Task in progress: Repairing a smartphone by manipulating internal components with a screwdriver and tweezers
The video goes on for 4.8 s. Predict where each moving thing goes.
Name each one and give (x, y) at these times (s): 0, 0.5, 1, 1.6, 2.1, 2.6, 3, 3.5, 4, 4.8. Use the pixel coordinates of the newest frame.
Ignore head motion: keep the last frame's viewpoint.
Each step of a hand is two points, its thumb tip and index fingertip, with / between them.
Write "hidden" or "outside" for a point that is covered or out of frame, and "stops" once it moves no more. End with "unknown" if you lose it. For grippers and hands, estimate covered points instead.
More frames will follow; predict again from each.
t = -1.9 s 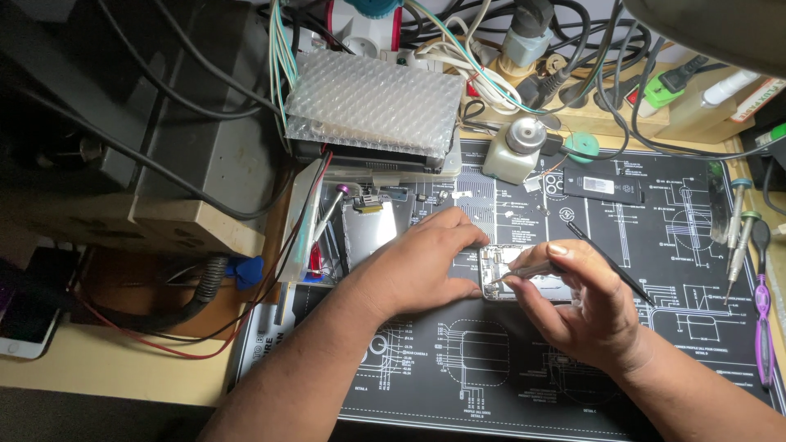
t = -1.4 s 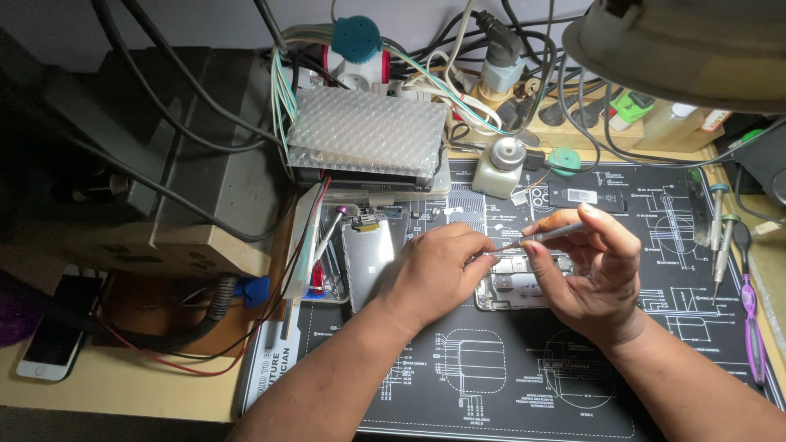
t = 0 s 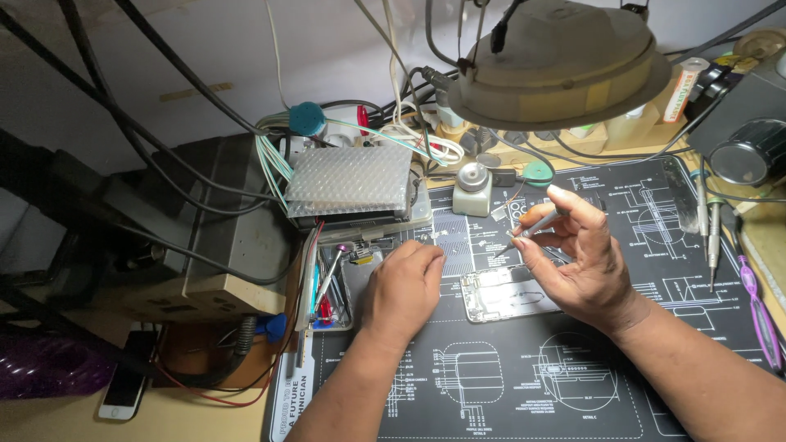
gray precision screwdriver with black cap: (533, 228) (523, 235) (538, 225) (561, 209) (576, 199) (570, 205) (565, 206) (565, 206) (570, 202) (524, 245)
left hand: (439, 260)/(442, 257) (461, 253)/(452, 256) (455, 253)/(444, 256) (492, 243)/(481, 246) (509, 242)/(499, 241) (484, 235)/(480, 241) (494, 260)/(491, 256) (506, 248)/(498, 251) (508, 238)/(498, 242) (459, 286)/(460, 275)
right hand: (526, 245)/(554, 189) (518, 249)/(542, 196) (532, 238)/(561, 182) (552, 222)/(586, 165) (560, 215)/(600, 159) (557, 216)/(595, 160) (552, 219)/(588, 160) (552, 219)/(588, 161) (555, 217)/(593, 158) (517, 262)/(532, 201)

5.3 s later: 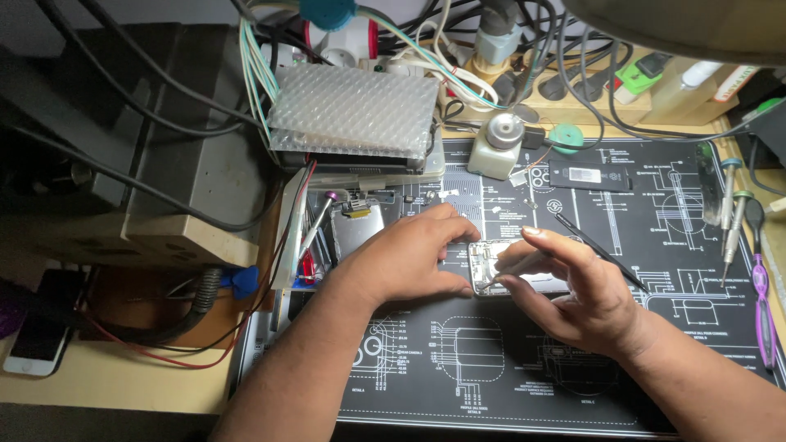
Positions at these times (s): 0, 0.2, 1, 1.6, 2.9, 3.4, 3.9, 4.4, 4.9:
gray precision screwdriver with black cap: (512, 269) (508, 266) (490, 282) (478, 272) (494, 276) (501, 273) (506, 271) (499, 272) (498, 272)
right hand: (509, 283)/(523, 225) (506, 286)/(523, 232) (495, 300)/(496, 274) (487, 281)/(471, 260) (493, 293)/(499, 254) (495, 285)/(512, 241) (499, 285)/(522, 238) (495, 284)/(509, 241) (492, 285)/(506, 245)

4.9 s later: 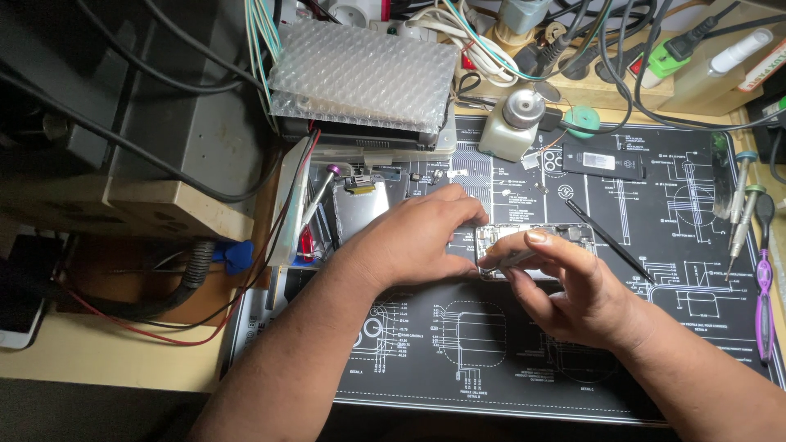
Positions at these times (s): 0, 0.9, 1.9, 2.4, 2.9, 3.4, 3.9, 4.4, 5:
gray precision screwdriver with black cap: (515, 258) (517, 260) (508, 262) (611, 176) (589, 142) (584, 146) (632, 148) (624, 149) (627, 152)
left hand: (470, 273)/(481, 223) (474, 276)/(481, 225) (474, 273)/(480, 225) (475, 278)/(482, 224) (474, 278)/(482, 225) (475, 278)/(483, 225) (475, 263)/(475, 261) (485, 267)/(479, 266) (488, 263)/(474, 262)
right hand: (505, 271)/(527, 230) (516, 273)/(520, 246) (499, 278)/(517, 233) (574, 198)/(572, 184) (549, 187)/(554, 143) (547, 190)/(554, 135) (592, 186)/(608, 128) (573, 201)/(597, 135) (574, 203)/(598, 137)

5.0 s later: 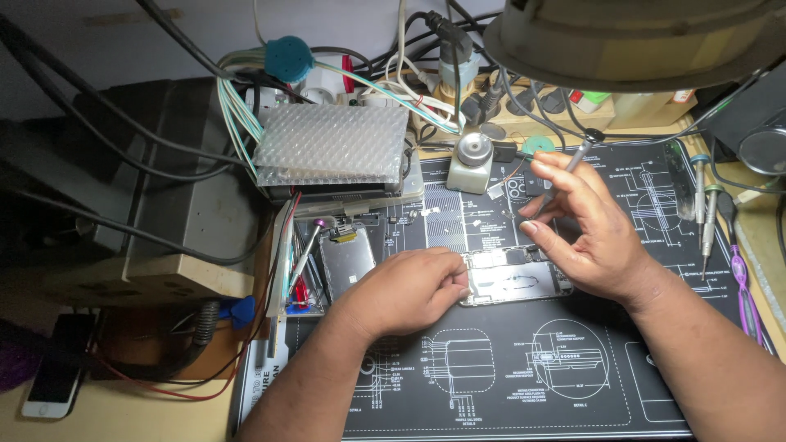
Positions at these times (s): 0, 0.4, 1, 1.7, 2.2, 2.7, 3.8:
gray precision screwdriver with black cap: (564, 177) (566, 178) (602, 154) (612, 155) (591, 171) (573, 213) (503, 262)
opened smartphone chassis: (517, 275) (512, 278) (512, 278) (512, 278) (512, 278) (517, 280) (504, 328)
black tweezers: (581, 256) (581, 256) (581, 256) (581, 256) (581, 256) (574, 252) (600, 258)
left hand: (465, 290)/(453, 291) (464, 279)/(457, 280) (503, 226)/(495, 229) (536, 214)/(521, 217) (519, 213)/(511, 212) (518, 322)/(503, 257) (448, 333)/(463, 271)
right hand: (530, 226)/(536, 167) (533, 229)/(540, 169) (560, 202)/(575, 144) (567, 199)/(586, 143) (585, 203)/(573, 203) (586, 260)/(594, 257) (500, 285)/(536, 227)

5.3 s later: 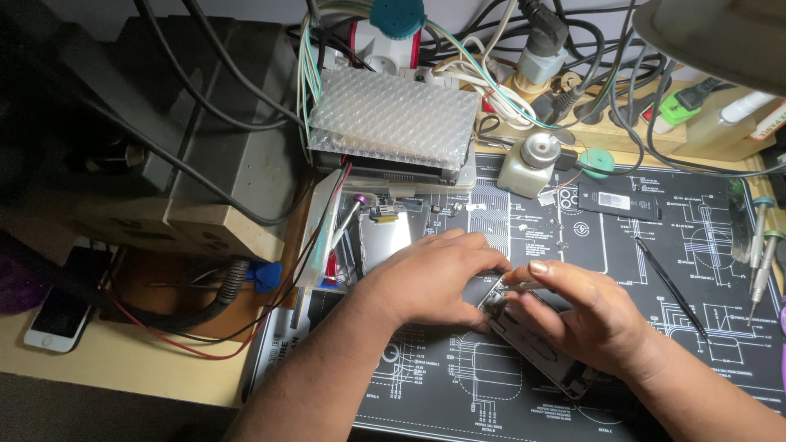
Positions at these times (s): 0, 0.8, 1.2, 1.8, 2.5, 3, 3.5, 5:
gray precision screwdriver with black cap: (523, 285) (525, 275) (515, 285) (525, 278) (559, 271) (650, 216) (630, 207) (642, 203)
left hand: (486, 321)/(507, 275) (490, 327)/(502, 275) (486, 327)/(504, 276) (486, 326)/(506, 273) (491, 305)/(507, 267) (529, 265)/(521, 245) (574, 281)/(578, 236) (595, 271)/(588, 248)
right hand: (522, 301)/(539, 267) (541, 287)/(533, 246) (523, 302)/(524, 271) (529, 293)/(538, 256) (554, 291)/(591, 245) (628, 238)/(684, 179) (618, 227)/(658, 160) (631, 224)/(674, 153)

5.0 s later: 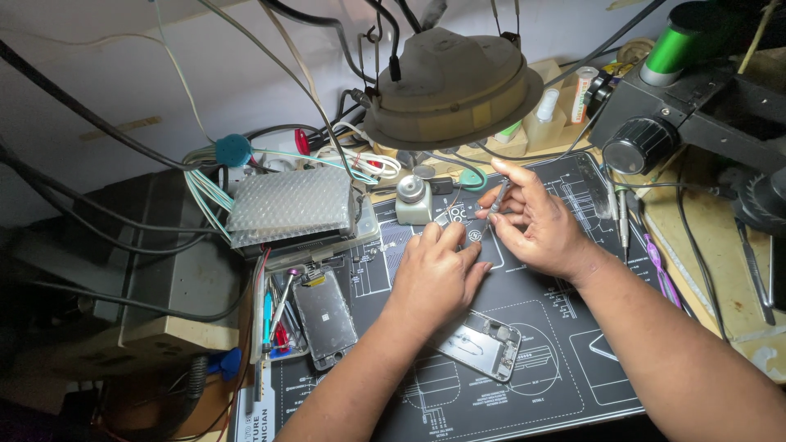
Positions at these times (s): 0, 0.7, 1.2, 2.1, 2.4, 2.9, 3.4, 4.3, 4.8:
gray precision screwdriver with black cap: (495, 203) (495, 206) (488, 220) (440, 271) (431, 273) (426, 279) (415, 282) stops
left hand: (484, 266)/(477, 249) (475, 269)/(470, 249) (419, 265)/(420, 263) (412, 343)/(420, 287) stops
right hand: (497, 220)/(497, 160) (498, 222)/(496, 163) (490, 237)/(493, 173) (448, 290)/(442, 243) (440, 290)/(434, 246) (441, 293)/(425, 256) (429, 277)/(408, 256) (427, 283)/(408, 262) (426, 288)/(410, 263)

